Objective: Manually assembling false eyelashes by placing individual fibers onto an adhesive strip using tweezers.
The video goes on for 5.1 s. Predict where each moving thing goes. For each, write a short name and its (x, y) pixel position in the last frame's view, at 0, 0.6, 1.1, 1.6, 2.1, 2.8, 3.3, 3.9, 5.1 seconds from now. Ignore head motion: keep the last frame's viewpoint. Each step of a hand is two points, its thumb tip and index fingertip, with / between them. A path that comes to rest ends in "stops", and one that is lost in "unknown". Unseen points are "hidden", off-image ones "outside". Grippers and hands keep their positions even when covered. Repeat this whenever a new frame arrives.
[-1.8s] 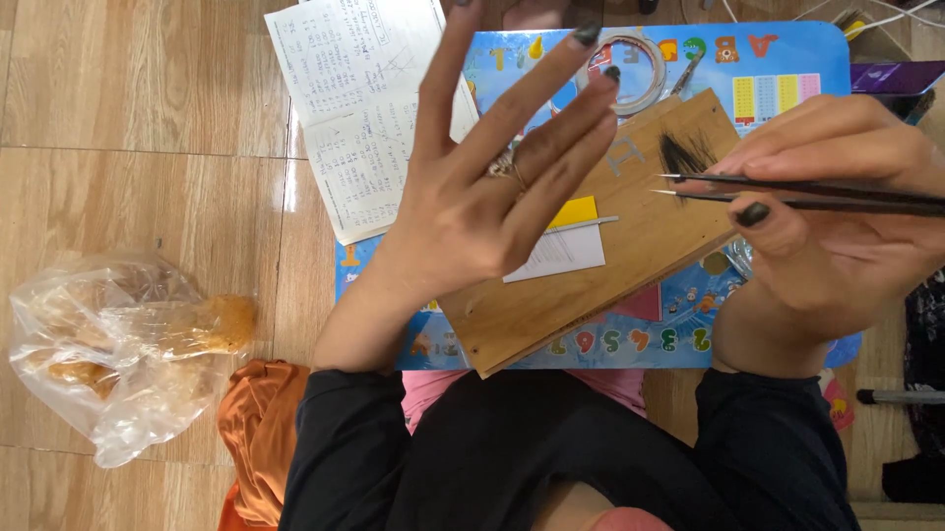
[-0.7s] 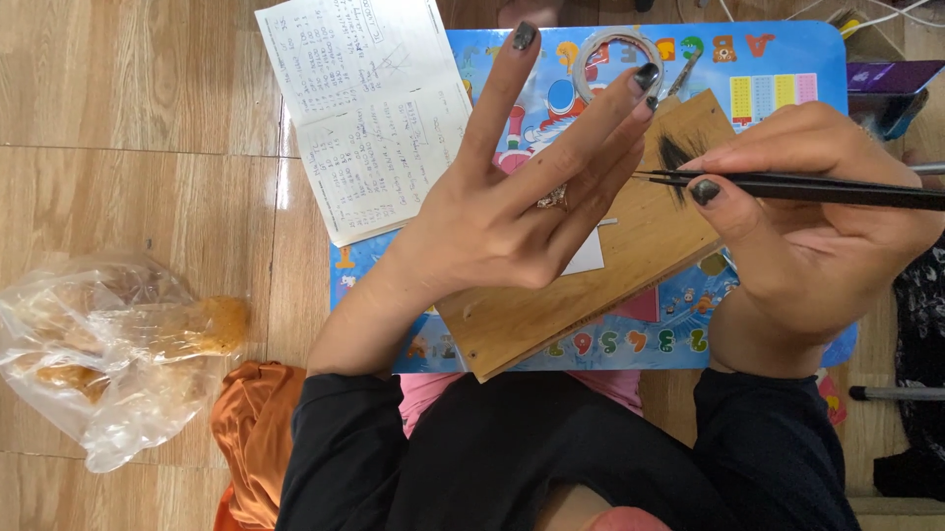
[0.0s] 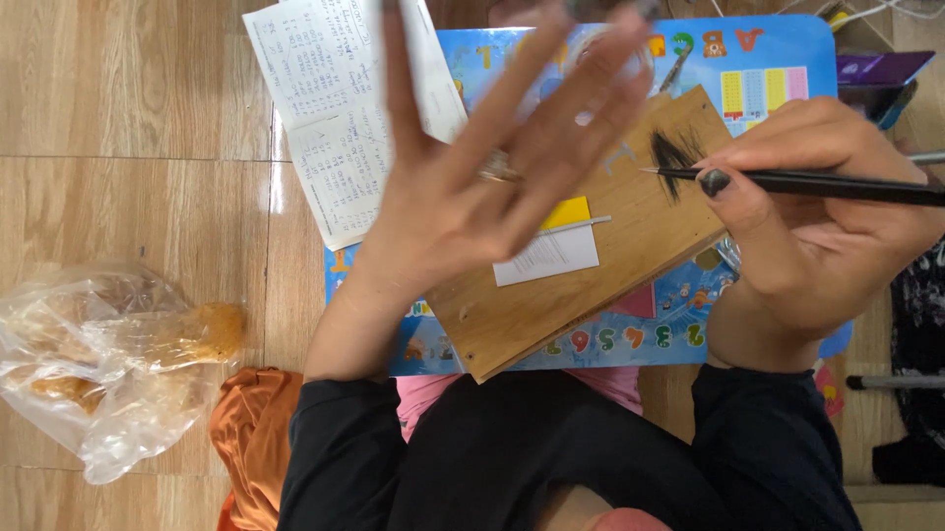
black tweezers: (820, 184) (758, 174) (831, 188) (762, 154) (762, 185) (743, 228) (691, 248) (685, 256) (700, 240)
left hand: (599, 78)/(642, 75) (428, 40)/(392, 16) (412, 36)/(385, 4) (388, 18)/outside (575, 261)/(572, 161) (566, 244)/(549, 175) (560, 231)/(534, 206) (562, 233)/(538, 213) (569, 253)/(559, 205)
right hand: (721, 151)/(730, 159) (682, 161)/(688, 172) (730, 162)/(738, 174) (684, 157)/(689, 166) (683, 178)/(685, 183) (669, 214)/(678, 215) (628, 242)/(627, 259) (624, 252)/(620, 270) (631, 245)/(626, 239)

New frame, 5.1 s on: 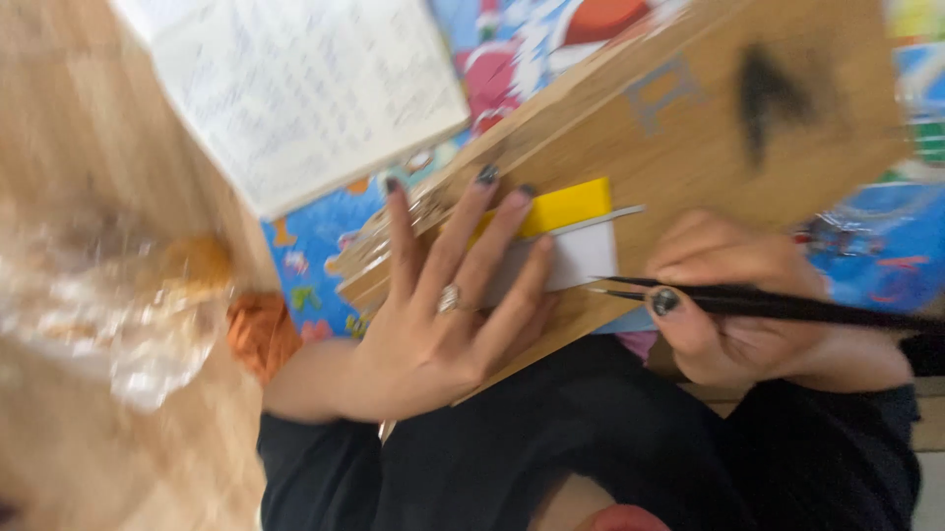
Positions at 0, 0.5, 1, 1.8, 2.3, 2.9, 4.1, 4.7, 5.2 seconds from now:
black tweezers: (768, 305) (776, 289) (745, 254) (747, 267) (743, 268) (741, 291) outside outside (888, 286)
left hand: (565, 285)/(548, 236) (559, 301)/(579, 260) (567, 320)/(574, 263) (550, 319)/(533, 249) (532, 312)/(505, 312) (491, 301)/(504, 304) (509, 275)/(506, 261) stops
right hand: (656, 291)/(651, 277) (672, 289)/(674, 283) (640, 268)/(652, 257) (645, 278)/(647, 268) (641, 285)/(643, 269) (641, 299)/(643, 294) (930, 161)/outside (834, 186)/(842, 175) (802, 208)/(811, 202)

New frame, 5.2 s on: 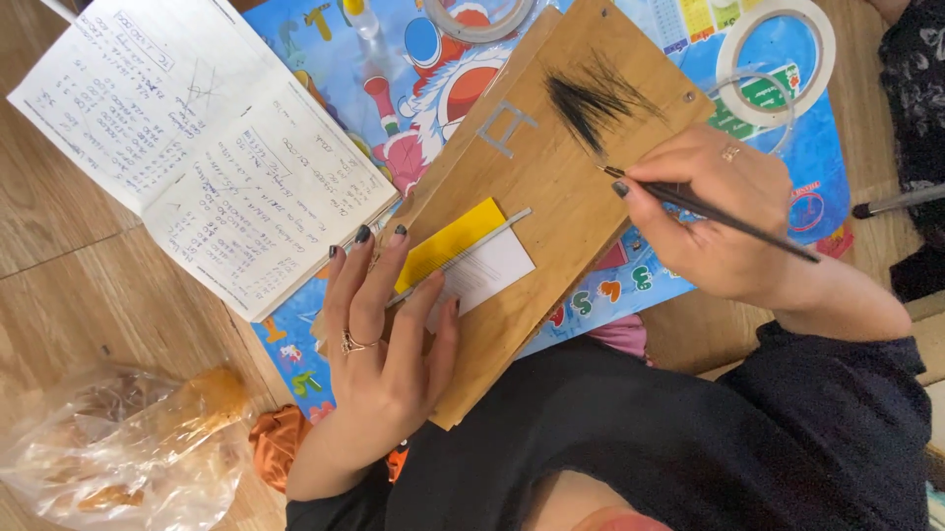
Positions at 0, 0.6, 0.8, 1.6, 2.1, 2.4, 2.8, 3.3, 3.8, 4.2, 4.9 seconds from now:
black tweezers: (709, 212) (780, 183) (819, 200) (741, 416) (778, 417) (780, 338) (769, 321) (776, 316) (893, 313) outside (898, 382)
left hand: (443, 295)/(432, 284) (446, 301)/(435, 291) (451, 304)/(441, 295) (455, 500)/(489, 411) (445, 459)/(480, 397) (499, 424)/(526, 379) (509, 427)/(540, 379) (508, 429)/(540, 384) (528, 357)/(538, 330) (598, 146)/(580, 175) (419, 412)/(448, 361)
right hand: (626, 178)/(635, 172) (675, 182)/(683, 178) (706, 195)/(707, 191) (595, 388)/(609, 362) (629, 394)/(653, 344) (622, 340)/(628, 287) (622, 325)/(618, 281) (646, 307)/(638, 277) (790, 290)/(772, 250) outside (721, 359)/(752, 336)

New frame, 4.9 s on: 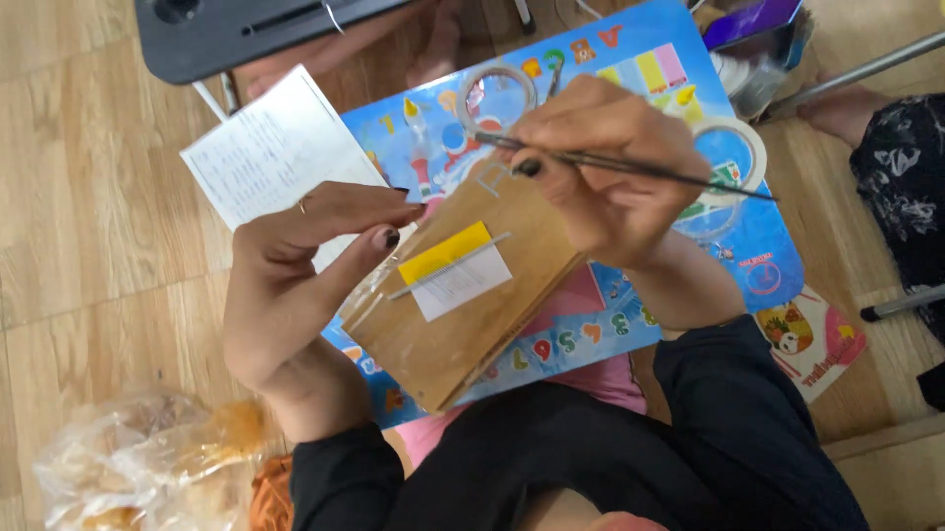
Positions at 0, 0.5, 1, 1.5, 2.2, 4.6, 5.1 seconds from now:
black tweezers: (620, 165) (506, 297) (513, 315) (572, 225) (494, 297) (557, 260) (563, 258)
left hand: (391, 231)/(412, 206) (380, 257)/(437, 255) (405, 259)/(432, 251) (357, 202)/(382, 185) (360, 201)/(395, 172) unknown
right hand: (535, 158)/(542, 136) (459, 298)/(472, 301) (446, 298)/(461, 304) (511, 236)/(517, 194) (436, 265)/(444, 246) (492, 226)/(502, 210) (493, 219)/(504, 205)

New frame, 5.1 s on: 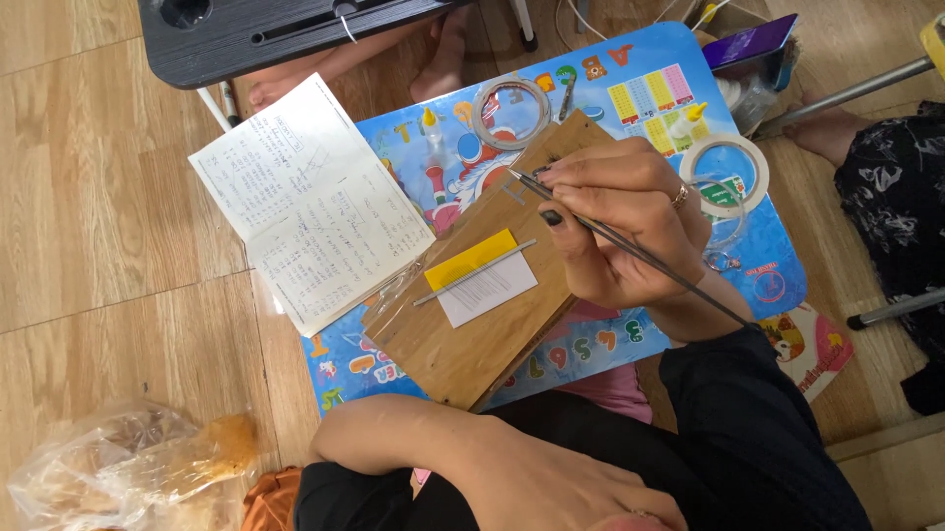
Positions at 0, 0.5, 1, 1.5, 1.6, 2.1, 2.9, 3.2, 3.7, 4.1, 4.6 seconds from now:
black tweezers: (631, 248) (624, 243) (702, 212) (648, 287) (672, 270) (675, 227) (658, 196) (654, 190) (667, 200) (643, 260) (631, 278)
right hand: (559, 210)/(569, 196) (559, 213)/(566, 194) (612, 184)/(607, 179) (610, 278)/(619, 260) (615, 249)/(625, 239) (617, 208)/(622, 210) (597, 194)/(604, 200) (593, 188)/(601, 195) (602, 195)/(609, 204) (586, 259)/(590, 256) (585, 284)/(584, 279)

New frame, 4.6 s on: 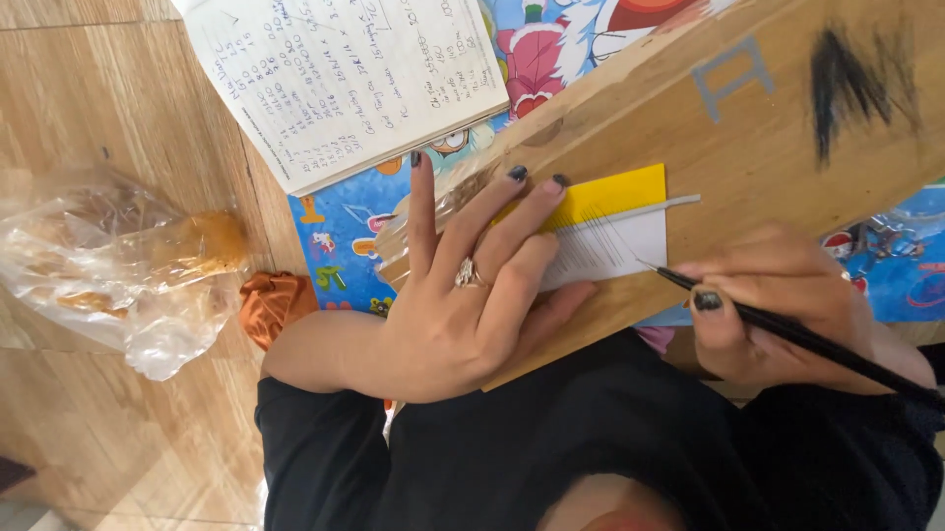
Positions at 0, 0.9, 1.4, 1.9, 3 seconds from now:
black tweezers: (797, 333) (761, 347) (759, 348) (784, 350) (811, 368)
left hand: (596, 275)/(542, 256) (603, 267)/(603, 231) (604, 273)/(607, 229) (597, 283)/(613, 241) (595, 306)/(625, 261)
right hand: (713, 305)/(710, 281) (682, 318)/(681, 282) (680, 323)/(675, 286) (672, 315)/(655, 288) (726, 350)/(723, 333)

